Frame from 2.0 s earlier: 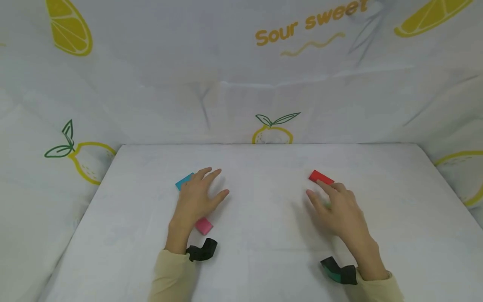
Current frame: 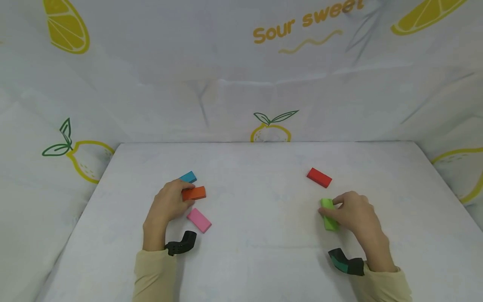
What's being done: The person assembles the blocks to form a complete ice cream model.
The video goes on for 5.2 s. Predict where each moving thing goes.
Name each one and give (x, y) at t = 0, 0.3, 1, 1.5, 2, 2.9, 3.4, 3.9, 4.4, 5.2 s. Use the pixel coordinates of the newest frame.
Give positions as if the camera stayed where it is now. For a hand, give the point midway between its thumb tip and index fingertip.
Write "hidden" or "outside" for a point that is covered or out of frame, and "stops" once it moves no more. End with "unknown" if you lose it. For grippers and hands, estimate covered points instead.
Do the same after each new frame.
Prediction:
orange block: (195, 194) (195, 192) (205, 188) (217, 188) (229, 192) (246, 198) (257, 202) (263, 204) stops
lime green block: (330, 215) (323, 211) (311, 211) (302, 213) (286, 220) (269, 228) (264, 232) stops
left hand: (198, 197) (199, 195) (209, 191) (221, 191) (232, 194) (250, 200) (261, 203) (267, 206) stops
right hand: (335, 209) (328, 206) (315, 206) (305, 209) (289, 216) (271, 224) (266, 229) stops

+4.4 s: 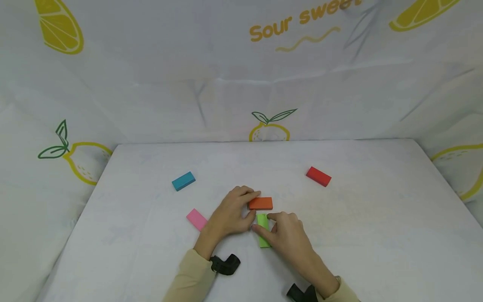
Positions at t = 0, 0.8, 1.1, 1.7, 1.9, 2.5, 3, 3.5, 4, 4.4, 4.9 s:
right hand: (265, 230) (265, 231) (264, 228) (264, 229) (264, 229) (263, 228) (264, 225) (278, 210) (304, 187) (322, 176) (337, 171)

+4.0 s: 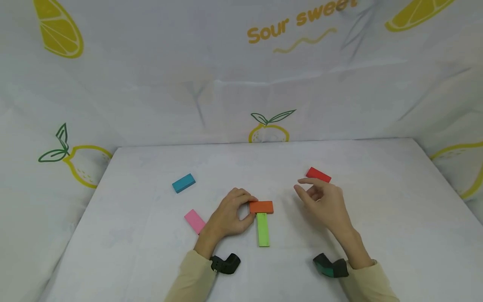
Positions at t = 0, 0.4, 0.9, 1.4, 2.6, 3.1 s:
right hand: (304, 188) (321, 176) (336, 172) (336, 174) (329, 181) (329, 181)

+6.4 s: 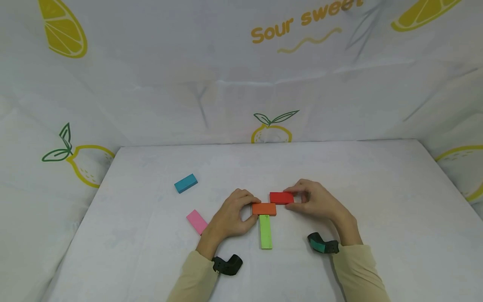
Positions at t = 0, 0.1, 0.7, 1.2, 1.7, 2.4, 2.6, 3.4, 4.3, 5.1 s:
red block: (281, 198) (281, 198) (281, 198) (279, 198) (275, 198) (274, 198) (274, 198) (270, 198) (267, 198) (265, 198)
right hand: (293, 202) (293, 202) (296, 199) (294, 200) (290, 201) (291, 199) (289, 199) (283, 199) (281, 199) (278, 199)

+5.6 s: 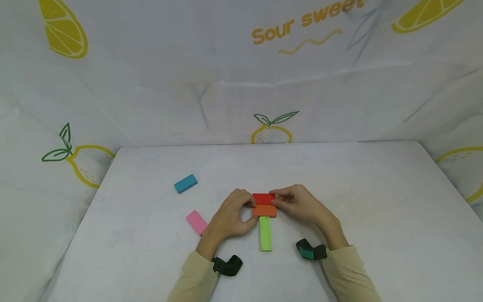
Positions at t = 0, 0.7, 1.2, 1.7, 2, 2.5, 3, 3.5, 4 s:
left hand: (261, 213) (261, 213) (261, 213) (258, 215) (242, 223) (209, 219) (198, 219) (201, 222) (202, 223)

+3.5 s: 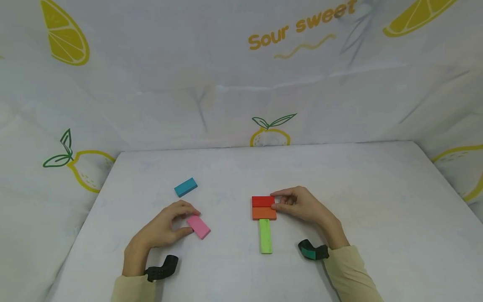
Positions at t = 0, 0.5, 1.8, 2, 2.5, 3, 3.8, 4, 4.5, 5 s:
pink block: (198, 226) (202, 223) (212, 207) (214, 202) (225, 191) (234, 189) (240, 191) stops
left hand: (201, 225) (202, 226) (213, 211) (215, 206) (227, 194) (236, 192) (242, 194) stops

